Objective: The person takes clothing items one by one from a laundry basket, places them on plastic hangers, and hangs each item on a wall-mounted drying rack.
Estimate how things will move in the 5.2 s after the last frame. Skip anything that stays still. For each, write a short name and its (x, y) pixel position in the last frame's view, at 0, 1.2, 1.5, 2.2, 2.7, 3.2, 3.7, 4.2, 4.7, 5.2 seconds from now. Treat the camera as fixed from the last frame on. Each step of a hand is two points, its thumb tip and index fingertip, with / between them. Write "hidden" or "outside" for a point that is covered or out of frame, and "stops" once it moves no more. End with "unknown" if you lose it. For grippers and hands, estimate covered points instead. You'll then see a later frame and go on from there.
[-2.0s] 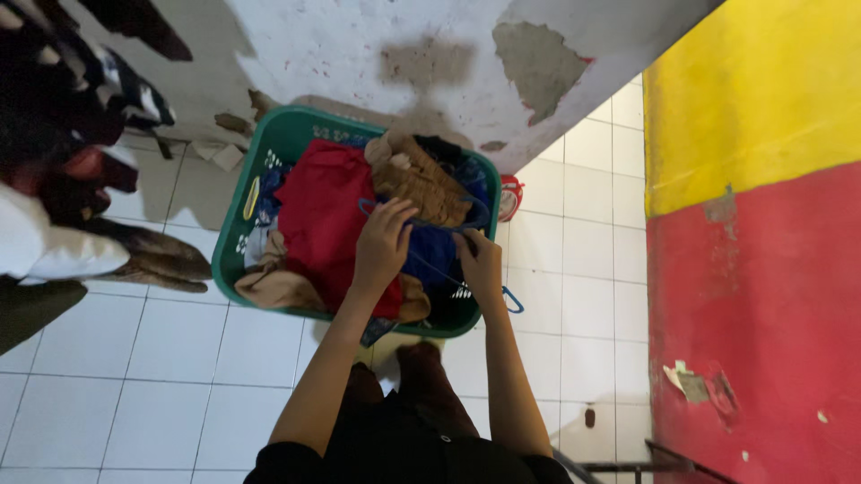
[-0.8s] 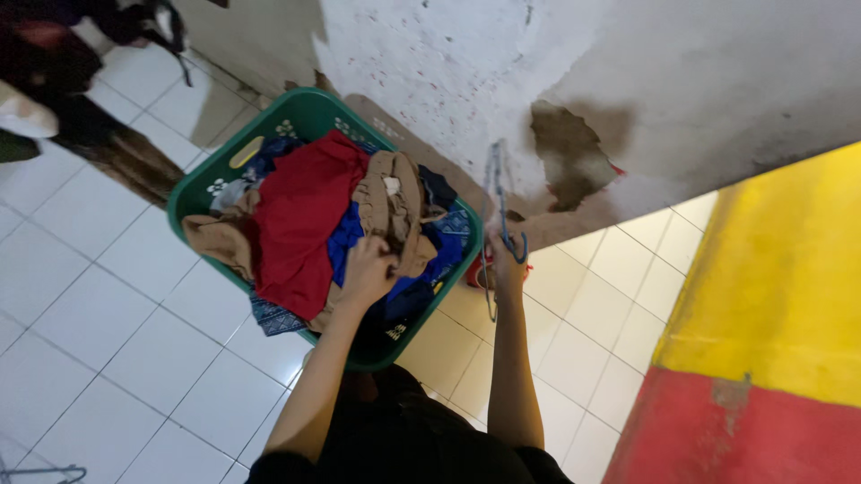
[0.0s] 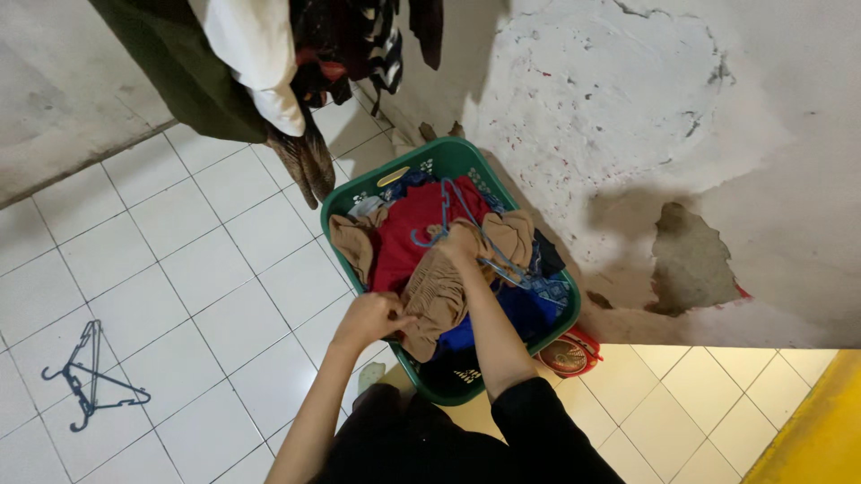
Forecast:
blue plastic hanger: (471, 242) (535, 247) (555, 255) (473, 208) (461, 234) (495, 235) (509, 240) (508, 189) (504, 193) (507, 210)
tan drawstring pants: (444, 280) (447, 245) (451, 248) (443, 266) (433, 253) (463, 266) (471, 273) (470, 259) stops
left hand: (414, 322)/(396, 316) (388, 195)/(382, 197) (393, 200)/(393, 199) (412, 200)/(417, 191) (362, 176)/(366, 164) (404, 192)/(398, 180) (438, 238)/(406, 213) (425, 206)/(396, 190) (418, 207)/(394, 188) (414, 228)/(398, 199)
right hand: (428, 230)/(448, 230) (529, 241)/(540, 233) (538, 244)/(558, 236) (532, 251)/(509, 246) (500, 253)/(497, 250) (503, 218)/(508, 217) (522, 222)/(528, 225) (531, 246)/(585, 205) (589, 233)/(597, 214) (602, 235)/(598, 218)

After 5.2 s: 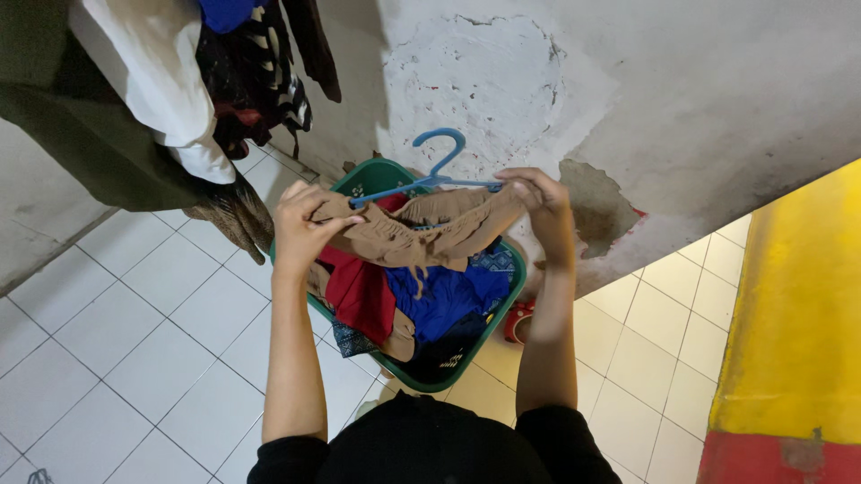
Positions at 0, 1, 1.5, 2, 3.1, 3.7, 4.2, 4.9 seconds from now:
blue plastic hanger: (433, 186) (459, 168) (455, 164) (441, 167) (534, 127) (583, 87) (309, 154) (119, 273)
tan drawstring pants: (420, 231) (425, 225) (426, 222) (428, 227) (452, 178) (391, 161) (310, 273) (184, 368)
left hand: (361, 221)/(341, 200) (331, 192)/(334, 182) (365, 208)/(334, 168) (370, 191)/(351, 175) (457, 229)/(431, 203) (306, 197)/(294, 182) (133, 298)/(93, 275) (19, 379)/outside
right hand: (513, 186)/(505, 173) (527, 191)/(534, 185) (525, 193)/(530, 187) (536, 185)/(527, 161) (580, 184)/(585, 184) (589, 163)/(593, 160) (390, 177)/(401, 172) (229, 238)/(231, 226)

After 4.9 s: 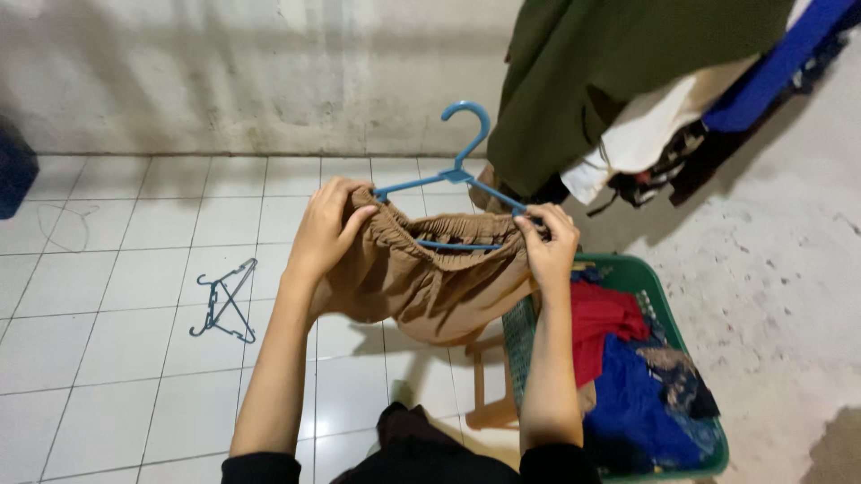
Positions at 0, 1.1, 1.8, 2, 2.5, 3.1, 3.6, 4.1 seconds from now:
blue plastic hanger: (455, 191) outside outside outside outside outside outside outside
tan drawstring pants: (430, 276) (387, 116) (464, 76) (486, 54) outside outside outside outside
left hand: (372, 208)/(364, 185) outside outside outside outside outside outside outside
right hand: (518, 219)/(527, 212) (513, 58)/(524, 57) outside outside outside outside outside outside

